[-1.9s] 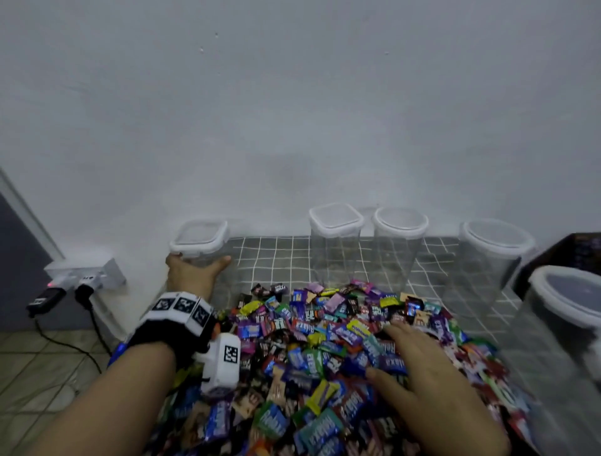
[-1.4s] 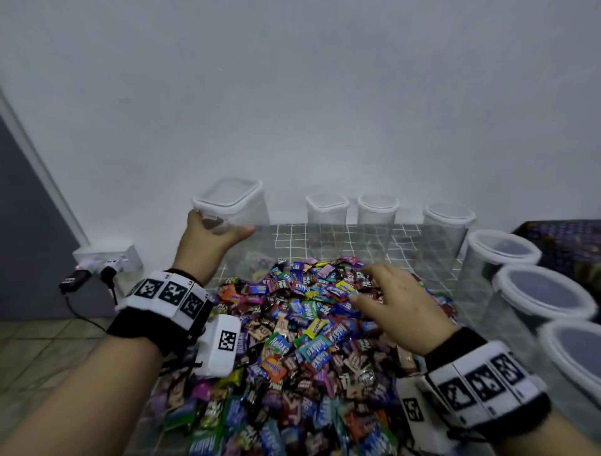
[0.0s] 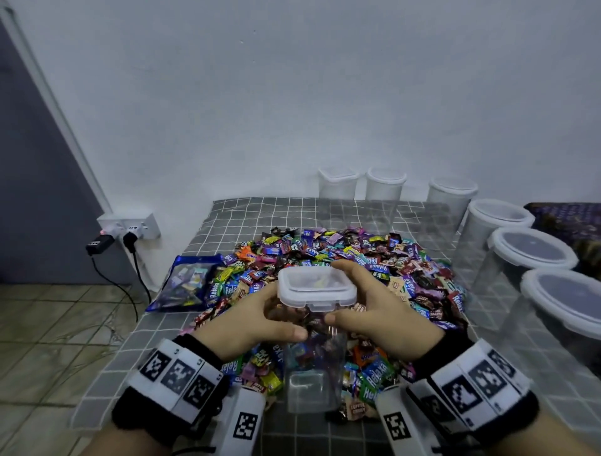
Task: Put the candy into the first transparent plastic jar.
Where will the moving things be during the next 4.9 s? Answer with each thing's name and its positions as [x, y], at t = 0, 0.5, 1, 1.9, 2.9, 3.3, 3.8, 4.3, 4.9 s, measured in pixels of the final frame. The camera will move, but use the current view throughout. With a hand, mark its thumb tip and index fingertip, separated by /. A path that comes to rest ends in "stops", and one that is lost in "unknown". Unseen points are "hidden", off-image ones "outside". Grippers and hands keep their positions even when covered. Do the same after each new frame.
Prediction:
clear square plastic jar: [316, 350] [312, 333] [312, 336] [314, 335] [308, 338] [309, 338] [308, 336] [310, 332] [309, 322]
square white clip lid: [316, 285] [311, 286] [312, 283] [315, 283] [307, 286] [308, 286] [308, 286] [308, 274] [160, 325]
left hand: [308, 338]/[309, 283] [304, 341]/[303, 269] [286, 268]/[282, 294] [295, 266]/[277, 281] [288, 269]/[285, 294] [293, 273]/[291, 295] [294, 275]/[284, 255] [306, 313]/[305, 238] [186, 341]/[148, 331]
right hand: [321, 321]/[324, 262] [314, 325]/[321, 249] [330, 265]/[339, 285] [327, 270]/[323, 249] [311, 278]/[335, 280] [310, 278]/[343, 280] [305, 339]/[305, 280] [309, 338]/[313, 275] [304, 337]/[316, 281]

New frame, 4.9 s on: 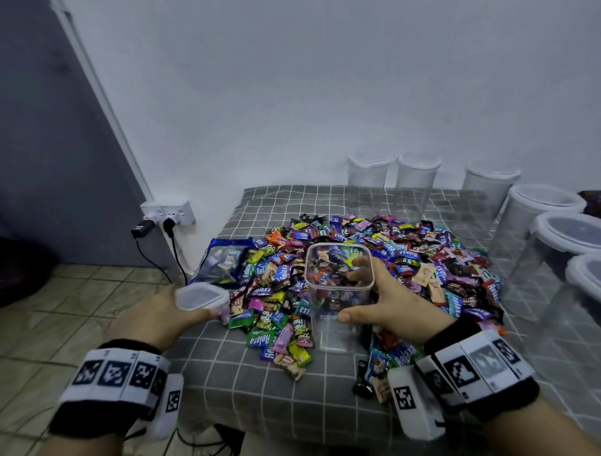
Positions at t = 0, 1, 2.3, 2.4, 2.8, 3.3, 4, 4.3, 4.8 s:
handful of wrapped candies: hidden hidden hidden hidden hidden hidden hidden [370, 255] [365, 218]
handful of wrapped candies: hidden hidden hidden hidden hidden hidden hidden [303, 239] [301, 227]
left hand: [224, 313]/[189, 303] [257, 303]/[250, 299] [306, 289]/[307, 292] [308, 274]/[302, 278] [319, 283]/[319, 246] [318, 279]/[321, 270] [311, 257]/[310, 257] [309, 238]/[306, 230] [308, 226]/[307, 219]
right hand: [334, 313]/[346, 261] [377, 342]/[373, 335] [374, 295]/[363, 298] [374, 277]/[364, 277] [361, 300]/[357, 245] [353, 299]/[347, 265] [363, 271]/[359, 275] [371, 258]/[366, 262] [354, 212]/[352, 215]

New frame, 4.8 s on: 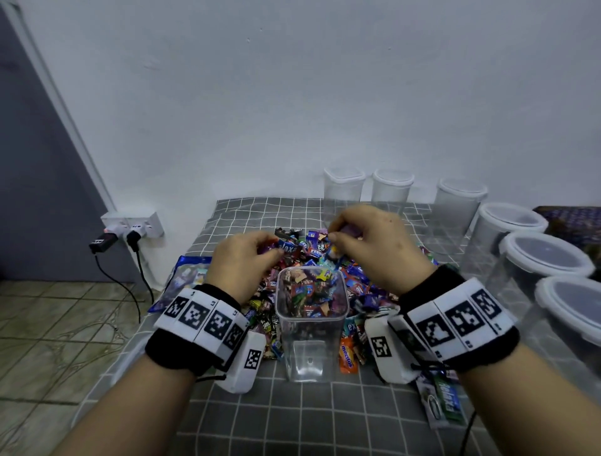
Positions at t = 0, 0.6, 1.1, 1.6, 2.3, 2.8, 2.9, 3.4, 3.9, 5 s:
handful of wrapped candies: [342, 241] [312, 281] hidden hidden hidden hidden hidden hidden hidden hidden
handful of wrapped candies: [275, 247] [283, 246] [299, 254] [325, 274] hidden hidden hidden hidden hidden hidden
green and white wrapped candies: [439, 401] hidden hidden hidden hidden [441, 414] [428, 406] [364, 366] stops
left hand: [282, 247]/[281, 239] [290, 247]/[293, 241] [305, 262]/[306, 257] [336, 275]/[339, 264] [309, 246]/[321, 238] [275, 270]/[280, 266] [278, 272]/[282, 271] [276, 281]/[278, 282] [286, 290]/[279, 267] [279, 286]/[282, 291]
right hand: [330, 234]/[328, 237] [299, 285]/[284, 243] [314, 337]/[321, 257] [317, 328]/[325, 270] [328, 347]/[330, 264] [429, 402]/[438, 406] [430, 413]/[428, 414] [374, 323]/[365, 313] [355, 283]/[363, 261] [342, 284]/[342, 284]

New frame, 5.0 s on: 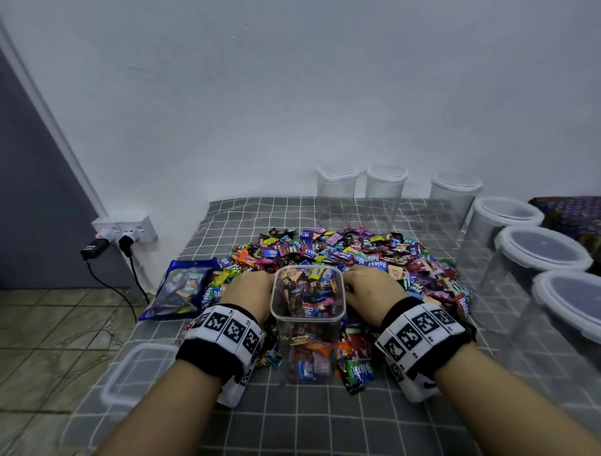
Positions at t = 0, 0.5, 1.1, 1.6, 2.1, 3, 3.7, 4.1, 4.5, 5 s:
handful of wrapped candies: hidden [351, 255] [313, 261] [299, 301] hidden hidden hidden hidden hidden hidden
handful of wrapped candies: hidden hidden hidden hidden [266, 274] [305, 268] hidden hidden hidden hidden
left hand: [273, 289]/[276, 293] [277, 277]/[275, 280] [276, 279]/[274, 281] [278, 280]/[275, 281] [267, 269]/[272, 272] [307, 258]/[318, 252] [280, 237]/[291, 232] [288, 302]/[276, 267] unknown
right hand: [336, 284]/[337, 284] [341, 256]/[338, 247] [302, 265]/[293, 244] [307, 281]/[297, 258] [302, 332]/[318, 255] [300, 334]/[316, 257] [310, 342]/[332, 250] [347, 329]/[340, 257] [333, 335]/[326, 271] [326, 319]/[319, 280]

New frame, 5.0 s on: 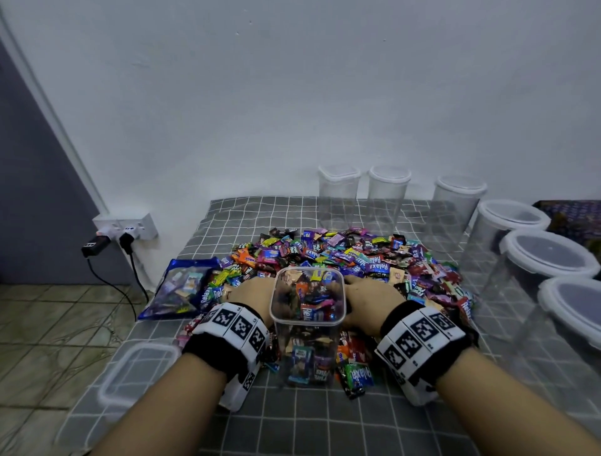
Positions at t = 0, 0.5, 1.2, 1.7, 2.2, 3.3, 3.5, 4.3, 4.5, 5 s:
clear square plastic jar: [308, 329] [308, 329] [308, 329] [308, 329] [308, 329] [311, 329] [310, 328] [327, 325] stops
handful of wrapped candies: hidden hidden hidden [351, 275] [329, 243] hidden hidden hidden hidden hidden
handful of wrapped candies: hidden hidden hidden hidden [274, 277] [264, 274] [266, 251] hidden hidden hidden
left hand: [290, 306]/[286, 304] [286, 291]/[281, 291] [289, 281]/[287, 282] [286, 273]/[283, 276] [283, 270]/[280, 275] [274, 273]/[275, 273] [266, 254]/[269, 253] [292, 264]/[304, 263] [279, 270]/[286, 266] [291, 295]/[270, 265]
right hand: [326, 321]/[320, 282] [318, 319]/[320, 281] [331, 293]/[327, 293] [350, 276]/[352, 282] [340, 230]/[341, 235] [305, 339]/[323, 255] [304, 337]/[322, 257] [327, 331]/[334, 259] [326, 336]/[334, 255] [343, 286]/[365, 248]

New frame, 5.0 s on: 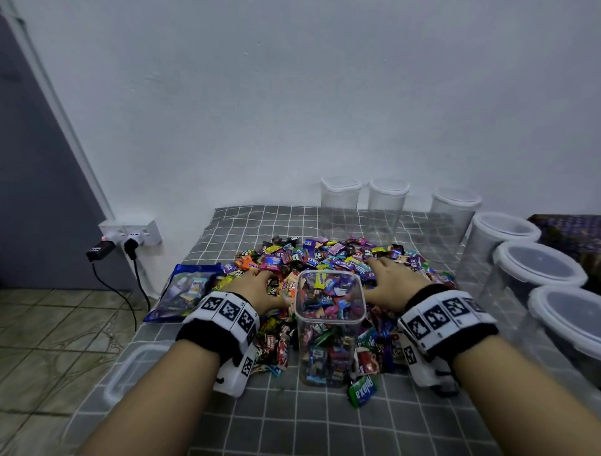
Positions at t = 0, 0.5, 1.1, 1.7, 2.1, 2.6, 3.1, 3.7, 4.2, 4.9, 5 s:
clear square plastic jar: [329, 330] [329, 330] [329, 330] [329, 330] [329, 330] [329, 330] [329, 330] [326, 331] [327, 332] [327, 342] [328, 342]
handful of wrapped candies: hidden hidden hidden [352, 288] [370, 253] [338, 273] [315, 288] hidden hidden hidden hidden
handful of wrapped candies: hidden hidden hidden [289, 285] [289, 284] [289, 284] [287, 284] [293, 233] [332, 273] [337, 302] hidden
left hand: [293, 300]/[273, 271] [304, 311]/[295, 285] [297, 298]/[290, 299] [299, 287]/[297, 284] [301, 283]/[298, 279] [302, 281]/[298, 282] [301, 282]/[298, 278] [308, 240]/[309, 229] [347, 282]/[346, 266] [365, 305]/[367, 284] [360, 297]/[364, 282]
right hand: [343, 293]/[365, 257] [329, 317]/[338, 281] [338, 305]/[334, 300] [349, 292]/[342, 289] [370, 258]/[358, 244] [333, 278]/[323, 264] [321, 299]/[318, 268] [327, 342]/[336, 283] [325, 338]/[334, 281] [326, 340]/[333, 285] [327, 342]/[332, 280]

